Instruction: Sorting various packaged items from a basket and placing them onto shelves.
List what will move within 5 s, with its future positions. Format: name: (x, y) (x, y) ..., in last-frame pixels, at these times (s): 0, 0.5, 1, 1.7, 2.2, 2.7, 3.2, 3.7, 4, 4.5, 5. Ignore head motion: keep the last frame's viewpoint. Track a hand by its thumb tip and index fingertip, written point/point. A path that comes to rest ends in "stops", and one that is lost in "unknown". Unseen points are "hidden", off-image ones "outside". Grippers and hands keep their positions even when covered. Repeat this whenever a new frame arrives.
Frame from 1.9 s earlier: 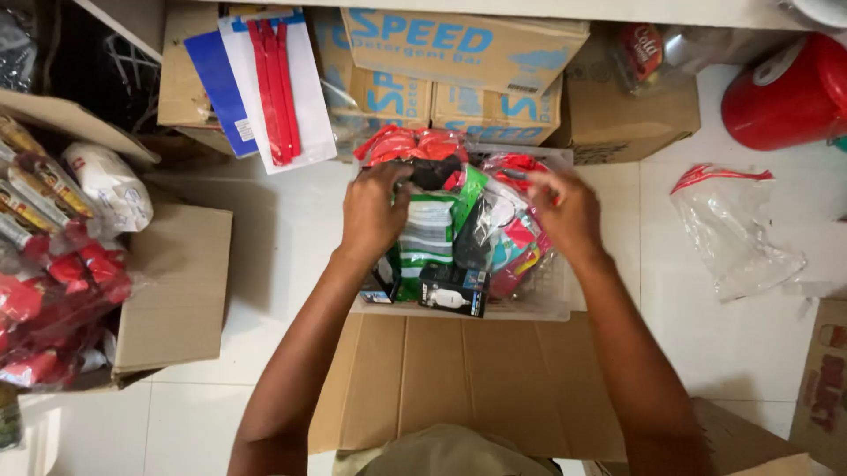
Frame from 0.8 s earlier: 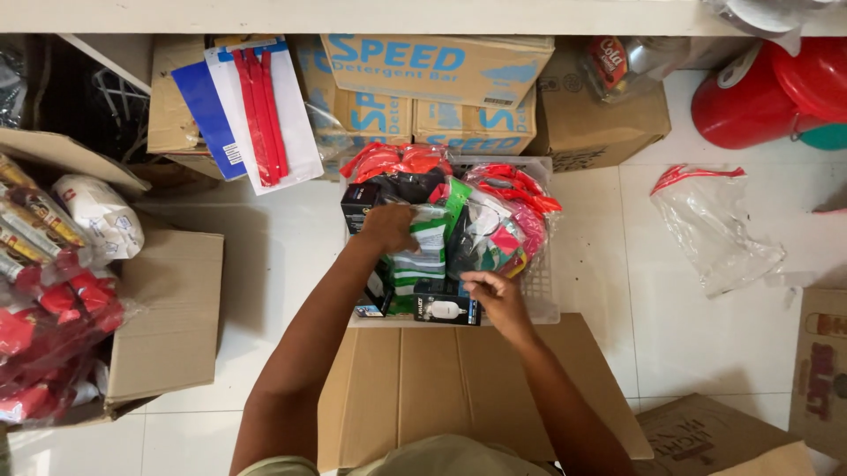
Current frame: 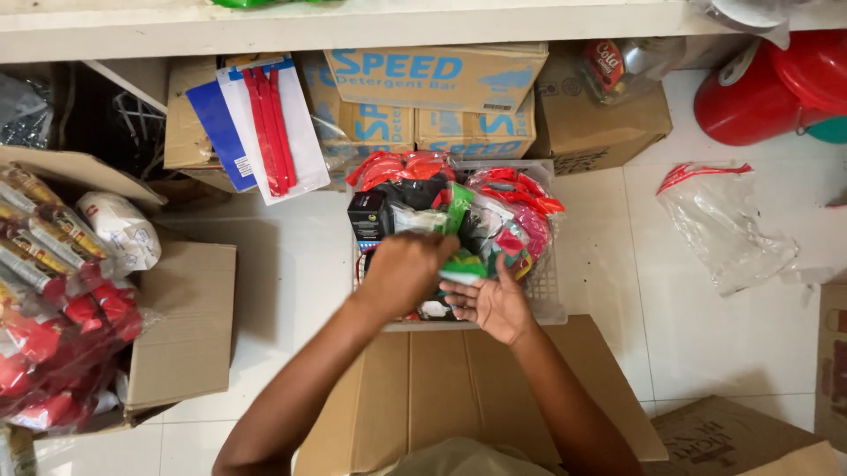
green lamp holder packet: (457, 264) (460, 228) (457, 225) (458, 195) outside outside outside outside outside outside hidden
left hand: (434, 266)/(444, 250) (426, 339)/(435, 314) (412, 251)/(417, 235) (385, 247)/(387, 222) (316, 42)/outside outside outside outside outside outside (378, 233)/(376, 220)
right hand: (502, 255)/(450, 273) (467, 261)/(470, 234) (485, 240)/(478, 220) (493, 210)/(485, 192) outside outside outside outside outside outside (528, 182)/(525, 167)

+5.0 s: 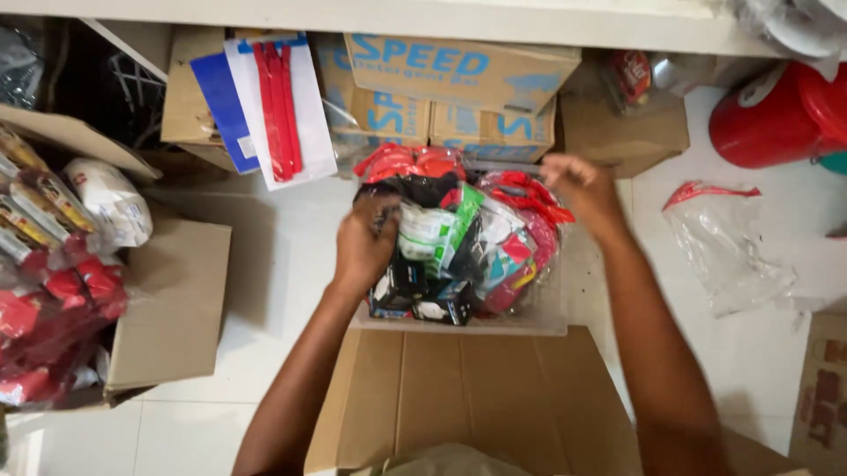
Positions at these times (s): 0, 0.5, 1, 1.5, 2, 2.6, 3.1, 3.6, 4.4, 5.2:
black extension cord in green and clear packet: (476, 231) (481, 228) (569, 197) (492, 287) (458, 263) (459, 259) (460, 258) (471, 247) (481, 241) outside
left hand: (396, 216)/(394, 202) (393, 264)/(395, 253) (402, 254)/(405, 243) (473, 301)/(465, 240) (454, 256)/(440, 229) (446, 271)/(437, 238) (444, 265)/(434, 228) (434, 249)/(438, 231) (424, 240)/(432, 223) outside
right hand: (549, 175)/(547, 159) (496, 226)/(511, 215) (613, 200)/(624, 195) (517, 232)/(519, 218) (500, 250)/(498, 227) (475, 269)/(471, 249) (482, 269)/(477, 254) (494, 263)/(490, 236) (507, 256)/(500, 234) outside

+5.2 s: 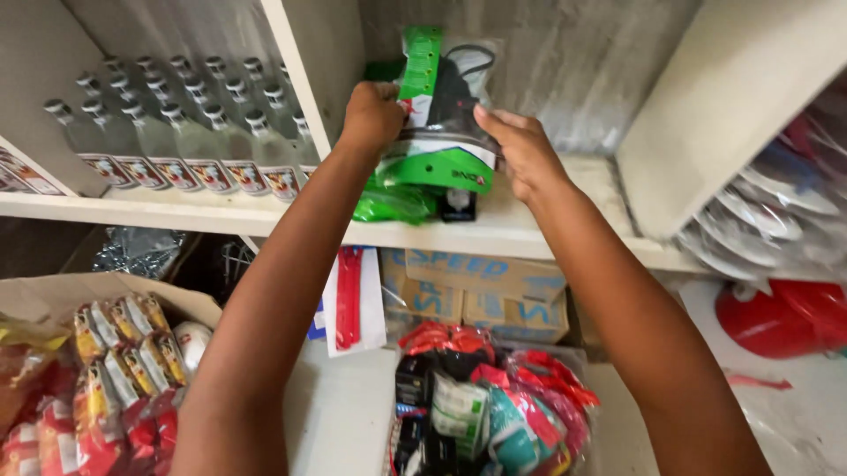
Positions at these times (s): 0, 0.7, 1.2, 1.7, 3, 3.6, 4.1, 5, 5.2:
black extension cord in green and clear packet: (441, 112) (408, 108) hidden hidden hidden hidden hidden hidden hidden
white extension cord in green and clear packet: (459, 413) (459, 413) (459, 413) (459, 413) (479, 387) (476, 408) (482, 395) (475, 375) (481, 371)
left hand: (404, 104)/(407, 88) (415, 82)/(403, 63) unknown
right hand: (482, 109)/(472, 114) (416, 101)/(423, 90) (472, 146)/(470, 142) (507, 335)/(502, 333) (515, 378)/(519, 380) (516, 467)/(507, 461) (529, 437)/(532, 395) (528, 405)/(517, 389) (498, 420)/(514, 373)

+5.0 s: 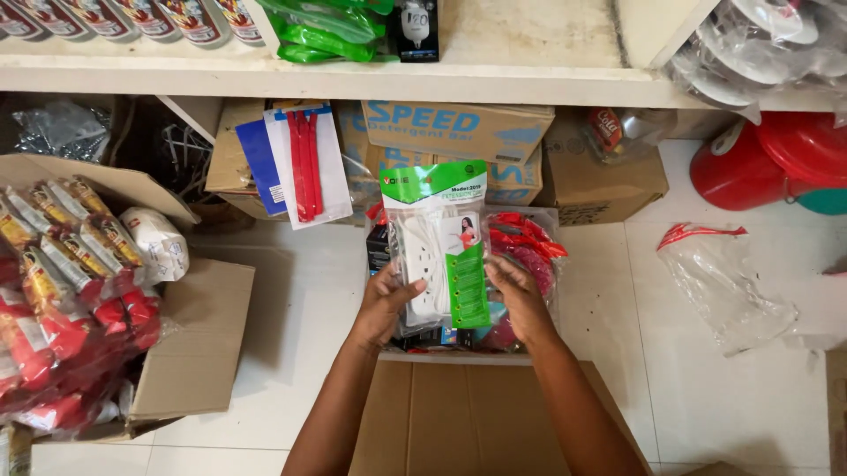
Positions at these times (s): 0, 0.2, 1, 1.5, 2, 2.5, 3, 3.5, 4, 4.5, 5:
white extension cord in green and clear packet: (439, 245) (444, 240) (411, 19) outside outside outside outside stops
black LED bulb box: (439, 338) (439, 338) (439, 338) (439, 338) (439, 338) (439, 338) (439, 338) (439, 338) (426, 336) (439, 312) (443, 258)
left hand: (423, 284)/(419, 256) (427, 280)/(417, 245) (378, 95)/(357, 41) outside outside outside outside (370, 219)/(373, 199) (388, 316)/(386, 305) (395, 307)/(395, 296) (420, 279)/(405, 244)
right hand: (491, 269)/(481, 256) (461, 283)/(478, 240) (466, 78)/(466, 68) outside outside outside outside (502, 162)/(498, 158) (451, 358)/(444, 321) (466, 335)/(464, 296) (491, 290)/(482, 255)

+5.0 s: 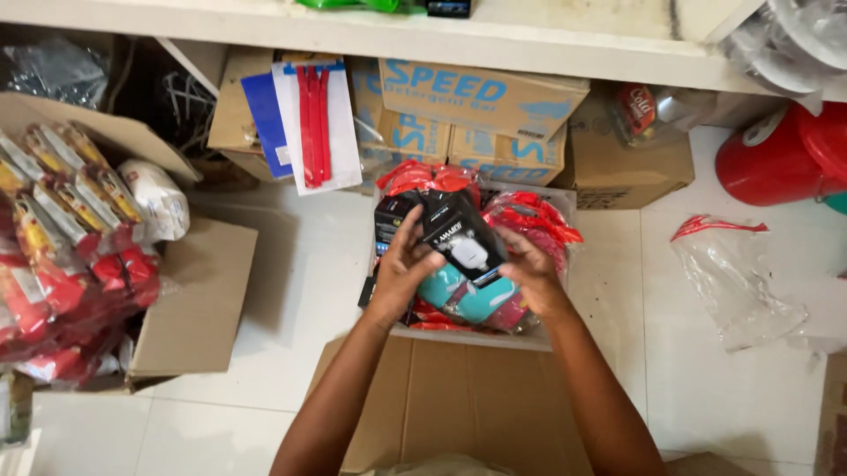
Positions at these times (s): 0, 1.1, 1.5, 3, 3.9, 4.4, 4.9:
black LED bulb box: (463, 238) (548, 65) outside outside outside outside outside
left hand: (431, 251)/(417, 213) (478, 127)/(463, 82) (391, 37)/outside (405, 46)/(426, 4) outside outside outside
right hand: (503, 268)/(496, 230) (545, 111)/(587, 59) outside outside outside outside outside

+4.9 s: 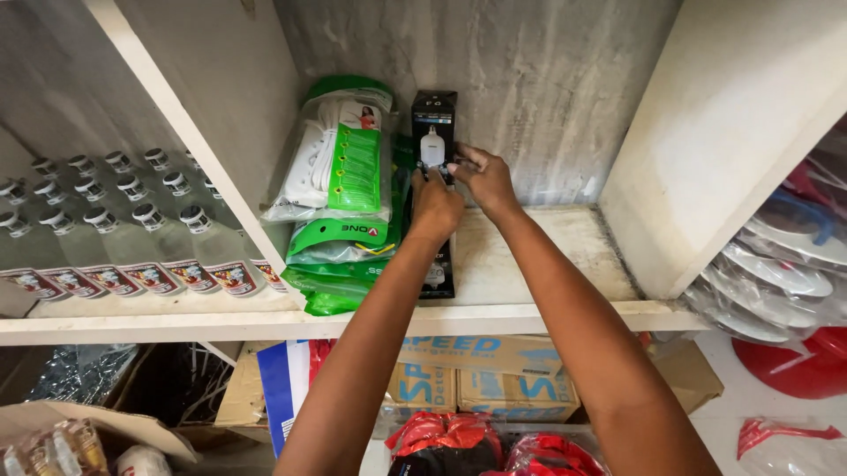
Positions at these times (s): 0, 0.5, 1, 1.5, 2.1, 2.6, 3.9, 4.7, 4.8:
black LED bulb box: (433, 132) (433, 105) stops
black LED bulb box: outside outside outside outside outside outside (452, 165) (428, 159) (427, 158)
left hand: (449, 190)/(433, 168) (440, 225)/(431, 195) (453, 451)/(460, 430) outside outside outside/(435, 456) (445, 187)/(422, 126) (443, 202)/(402, 150) (449, 203)/(433, 153)
right hand: (449, 166)/(459, 143) (461, 174)/(472, 150) (501, 413)/(494, 396) outside outside outside/(503, 467) (470, 196)/(479, 161) (450, 193)/(453, 178) (455, 190)/(455, 176)

